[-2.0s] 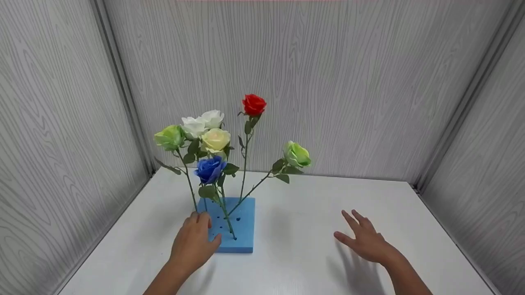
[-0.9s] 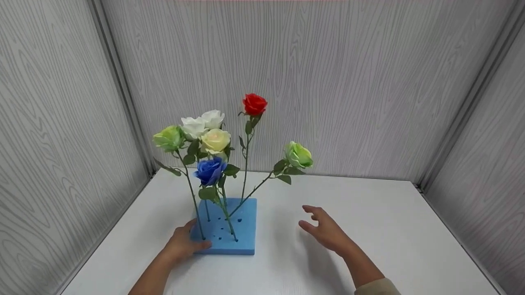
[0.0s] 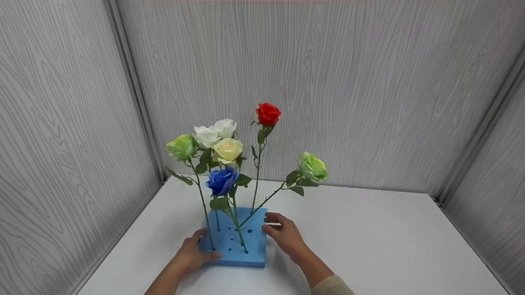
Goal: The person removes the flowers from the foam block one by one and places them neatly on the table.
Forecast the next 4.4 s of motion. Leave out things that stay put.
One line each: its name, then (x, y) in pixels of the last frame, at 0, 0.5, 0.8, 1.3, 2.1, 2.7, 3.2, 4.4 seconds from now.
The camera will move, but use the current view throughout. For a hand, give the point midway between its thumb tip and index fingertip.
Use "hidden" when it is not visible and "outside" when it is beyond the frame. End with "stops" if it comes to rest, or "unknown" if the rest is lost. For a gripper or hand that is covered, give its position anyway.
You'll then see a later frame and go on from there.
light green artificial rose: (285, 183) (285, 183) (285, 183) (286, 189) (291, 181) (289, 168) (289, 166) (296, 174)
right hand: (260, 215) (250, 214) (247, 212) (245, 214) (251, 210) (258, 209) (264, 209) (278, 219)

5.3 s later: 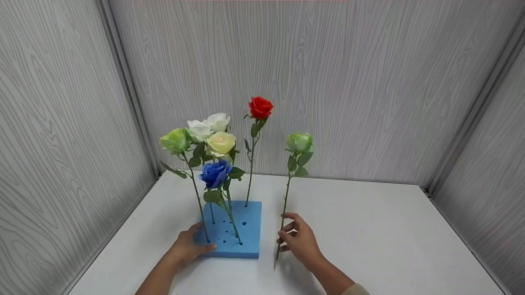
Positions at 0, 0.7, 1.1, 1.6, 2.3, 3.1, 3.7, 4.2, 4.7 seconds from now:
light green artificial rose: (290, 176) (285, 185) (284, 191) (280, 199) (276, 209) (270, 215) stops
right hand: (277, 220) (276, 229) (275, 233) (272, 237) (271, 240) (267, 242) stops

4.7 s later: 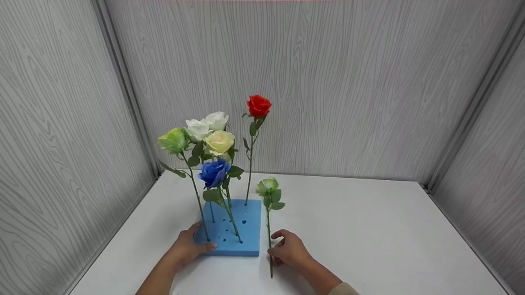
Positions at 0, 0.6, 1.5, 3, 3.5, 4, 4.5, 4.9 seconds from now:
blue artificial rose: (221, 194) (221, 194) (221, 194) (221, 199) (226, 200) (229, 201) (235, 197) (237, 196)
right hand: (266, 241) (257, 232) (236, 225) (230, 229) (232, 229) stops

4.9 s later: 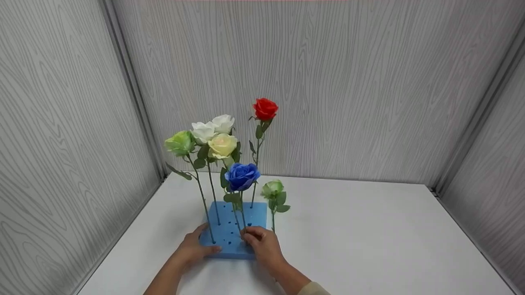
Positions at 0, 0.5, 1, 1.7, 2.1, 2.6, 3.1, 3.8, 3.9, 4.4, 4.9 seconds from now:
blue artificial rose: (242, 198) (250, 196) (259, 189) (267, 188) (273, 189) (279, 189) (285, 192) (295, 201) (296, 202) (298, 209) (301, 216)
right hand: (239, 229) (242, 226) (249, 224) (258, 226) (264, 228) (272, 228) (278, 228) (290, 232) (291, 233) (295, 237) (297, 241)

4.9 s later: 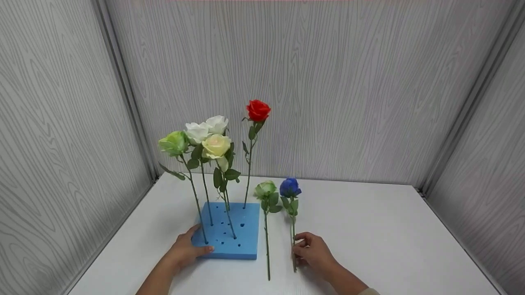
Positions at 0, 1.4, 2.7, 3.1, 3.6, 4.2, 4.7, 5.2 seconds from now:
right hand: (289, 241) (288, 243) (288, 242) (288, 239) (286, 226) (260, 219) (237, 222) (231, 224)

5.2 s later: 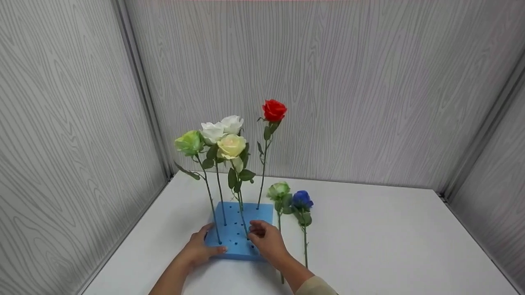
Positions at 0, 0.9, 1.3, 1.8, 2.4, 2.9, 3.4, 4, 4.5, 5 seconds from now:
pale yellow artificial rose: (238, 182) (204, 199) (213, 203) (230, 204) (247, 194) (261, 184) (275, 173) (304, 171) (317, 172) (332, 183)
right hand: (245, 225) (235, 232) (237, 231) (239, 227) (243, 223) (253, 220) (266, 214) (290, 212) (302, 215) (319, 224)

